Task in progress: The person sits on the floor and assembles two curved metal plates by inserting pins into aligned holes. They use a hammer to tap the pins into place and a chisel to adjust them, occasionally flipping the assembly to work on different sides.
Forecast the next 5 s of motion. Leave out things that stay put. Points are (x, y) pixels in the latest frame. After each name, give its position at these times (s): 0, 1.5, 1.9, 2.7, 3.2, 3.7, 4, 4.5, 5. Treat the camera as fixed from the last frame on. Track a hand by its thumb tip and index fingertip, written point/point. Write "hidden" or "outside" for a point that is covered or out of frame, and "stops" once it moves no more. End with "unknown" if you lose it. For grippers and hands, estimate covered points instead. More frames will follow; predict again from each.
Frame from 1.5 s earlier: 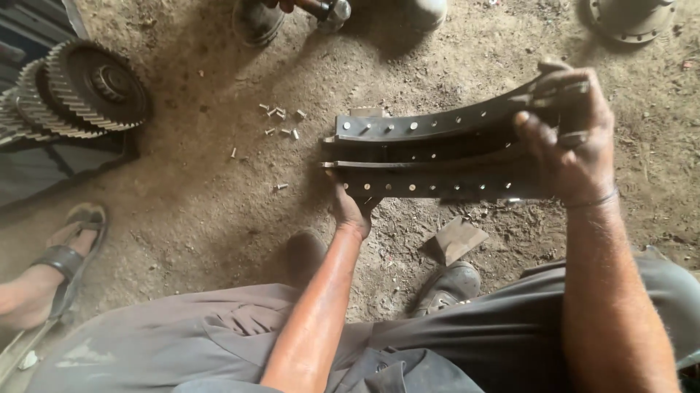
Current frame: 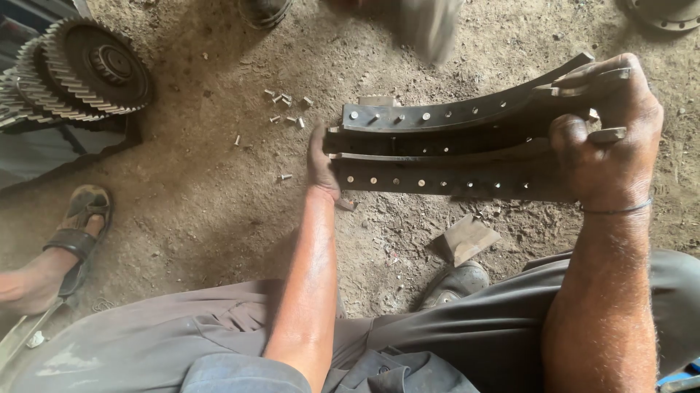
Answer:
curved metal brake shoe with rivet holes: (465, 147) (464, 146) (467, 143) (445, 166) (458, 142) (458, 144) (458, 144) (459, 148) (462, 150)
left hand: (318, 126)/(345, 125) (298, 133)/(312, 134) (300, 132)/(304, 130) (306, 146)/(343, 135) (298, 125)/(341, 121) (295, 122)/(311, 122) (296, 119)/(341, 118) (343, 119)/(340, 105) (337, 57)/(335, 54)
right hand: (577, 125)/(579, 86) (584, 122)/(585, 90) (587, 117)/(592, 87) (557, 135)/(552, 107) (573, 108)/(569, 86) (579, 118)/(574, 86) (576, 119)/(573, 91) (586, 114)/(581, 92) (585, 122)/(582, 98)

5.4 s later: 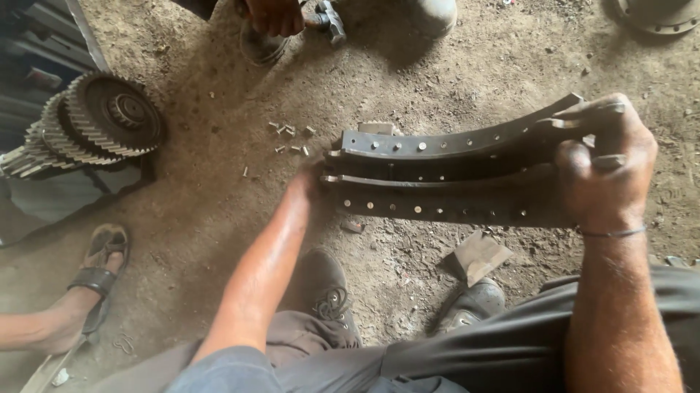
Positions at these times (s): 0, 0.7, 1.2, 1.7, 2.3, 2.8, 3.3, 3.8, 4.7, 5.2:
curved metal brake shoe with rivet holes: (465, 174) (474, 164) (473, 164) (476, 200) (493, 211) (478, 200) (483, 199) (484, 178) stops
left hand: (342, 150)/(348, 146) (347, 146)/(350, 138) (351, 130)/(352, 138) (339, 168)/(365, 161) (359, 152)/(378, 159) (348, 157)/(371, 160) (351, 157)/(369, 154) (328, 163)/(364, 156) (328, 176)/(346, 173) (330, 175)/(348, 172)
right hand: (580, 151)/(577, 122) (587, 149)/(578, 112) (587, 143)/(583, 121) (598, 196)/(607, 157) (635, 217)/(636, 198) (594, 185)/(589, 171) (604, 179)/(603, 159) (591, 139)/(594, 102) (597, 141)/(587, 124) (597, 143)/(586, 121)

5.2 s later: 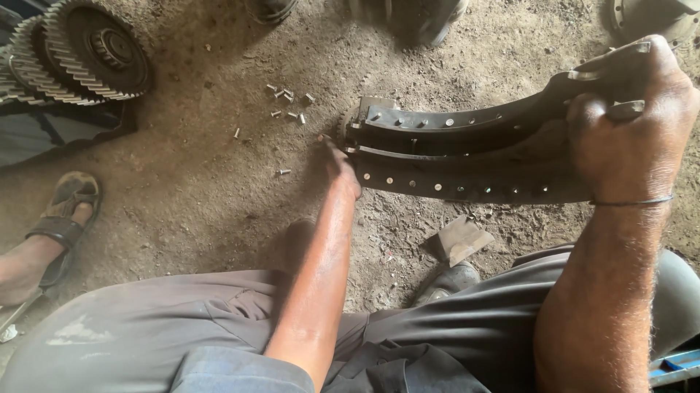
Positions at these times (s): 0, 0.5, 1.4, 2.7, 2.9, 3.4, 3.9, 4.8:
curved metal brake shoe with rivet holes: (481, 148) (482, 150) (477, 151) (477, 153) (476, 152) (497, 143) (462, 133) (462, 152)
left hand: (328, 141)/(344, 142) (328, 140)/(343, 141) (331, 139)/(348, 141) (333, 138)/(351, 138) (334, 138)/(354, 139) (347, 112)/(375, 110) (309, 118)/(350, 114) (420, 130)/(415, 119)
right hand: (604, 103)/(600, 80) (607, 111)/(601, 90) (590, 100)/(591, 81) (603, 105)/(596, 91) (599, 100)/(592, 85) (584, 106)/(595, 107) (572, 121)/(581, 97) (573, 131)/(568, 109)

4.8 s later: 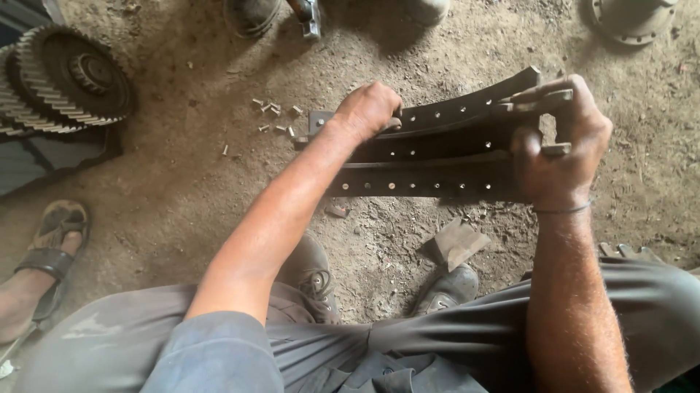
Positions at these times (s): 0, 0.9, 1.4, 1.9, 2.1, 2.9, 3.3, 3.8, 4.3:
curved metal brake shoe with rivet holes: (437, 147) (433, 133) (435, 137) (436, 141) (433, 140) (438, 153) (433, 142) (434, 113) (431, 136)
left hand: (398, 126)/(393, 115) (342, 87)/(346, 86) (376, 107)/(382, 107) (384, 113)/(395, 115) (386, 112)/(398, 116) (385, 111)/(402, 112) (391, 93)/(388, 118) (373, 55)/(379, 65) (319, 91)/(333, 89)
right hand: (539, 121)/(532, 98) (547, 120)/(542, 96) (545, 117)/(545, 98) (552, 132)/(560, 117) (534, 148)/(547, 142) (553, 183)/(568, 182) (552, 144)/(569, 128) (547, 109)/(554, 97) (548, 113)/(537, 101)

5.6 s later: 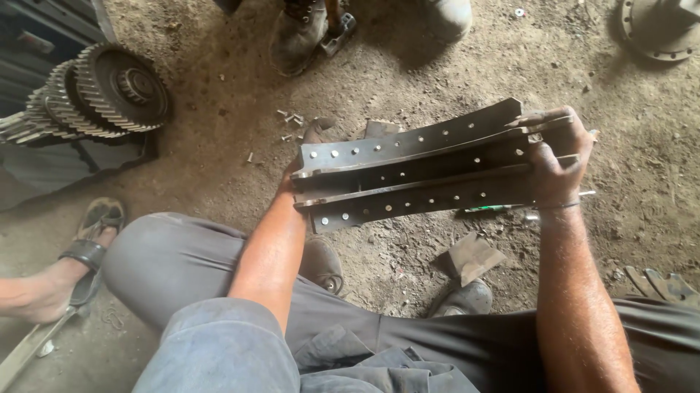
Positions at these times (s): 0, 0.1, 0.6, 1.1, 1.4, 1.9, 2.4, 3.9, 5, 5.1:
left hand: (329, 120)/(362, 126) (328, 122)/(364, 128) (332, 120)/(368, 131) (328, 117)/(360, 134) (320, 117)/(350, 139) (327, 155)/(310, 145) (324, 145)/(324, 157) (324, 138)/(325, 177) (321, 137)/(330, 161) (321, 137)/(329, 163)
right hand: (543, 142)/(540, 127) (543, 143)/(538, 126) (539, 137)/(537, 125) (542, 143)/(538, 125) (541, 139)/(532, 122) (524, 123)/(527, 103) (576, 119)/(547, 127) (560, 104)/(543, 114) (559, 96)/(542, 105) (559, 96)/(542, 106)

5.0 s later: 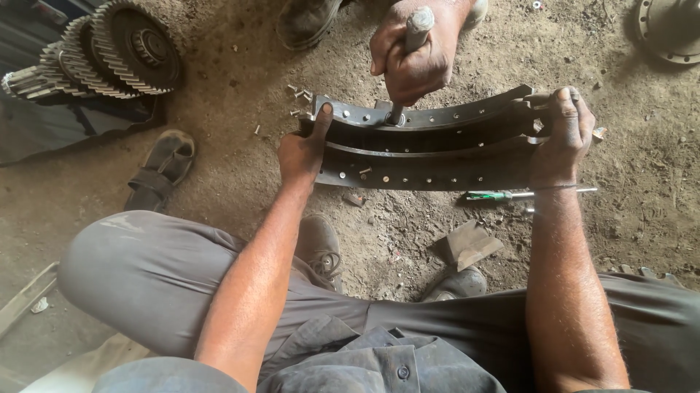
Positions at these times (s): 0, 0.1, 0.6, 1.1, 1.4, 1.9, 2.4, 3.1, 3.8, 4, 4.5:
curved metal brake shoe with rivet holes: (427, 143) (426, 143) (426, 143) (426, 144) (425, 144) (453, 120) (431, 114) (411, 116) (422, 130) stops
left hand: (325, 111)/(331, 139) (325, 112)/(330, 140) (325, 112)/(326, 144) (327, 114)/(327, 142) (330, 113)/(315, 144) (495, 115)/outside (476, 66)/outside (459, 45)/outside (454, 41)/outside (458, 42)/outside (461, 55)/outside
right hand: (569, 92)/(550, 101) (569, 93)/(550, 102) (569, 95)/(550, 105) (568, 96)/(551, 107) (568, 96)/(548, 107) (516, 21)/(504, 18) (536, 14)/(535, 15) (476, 152)/(485, 143) (457, 185)/(447, 189) (446, 181)/(443, 185) (434, 189)/(439, 182)

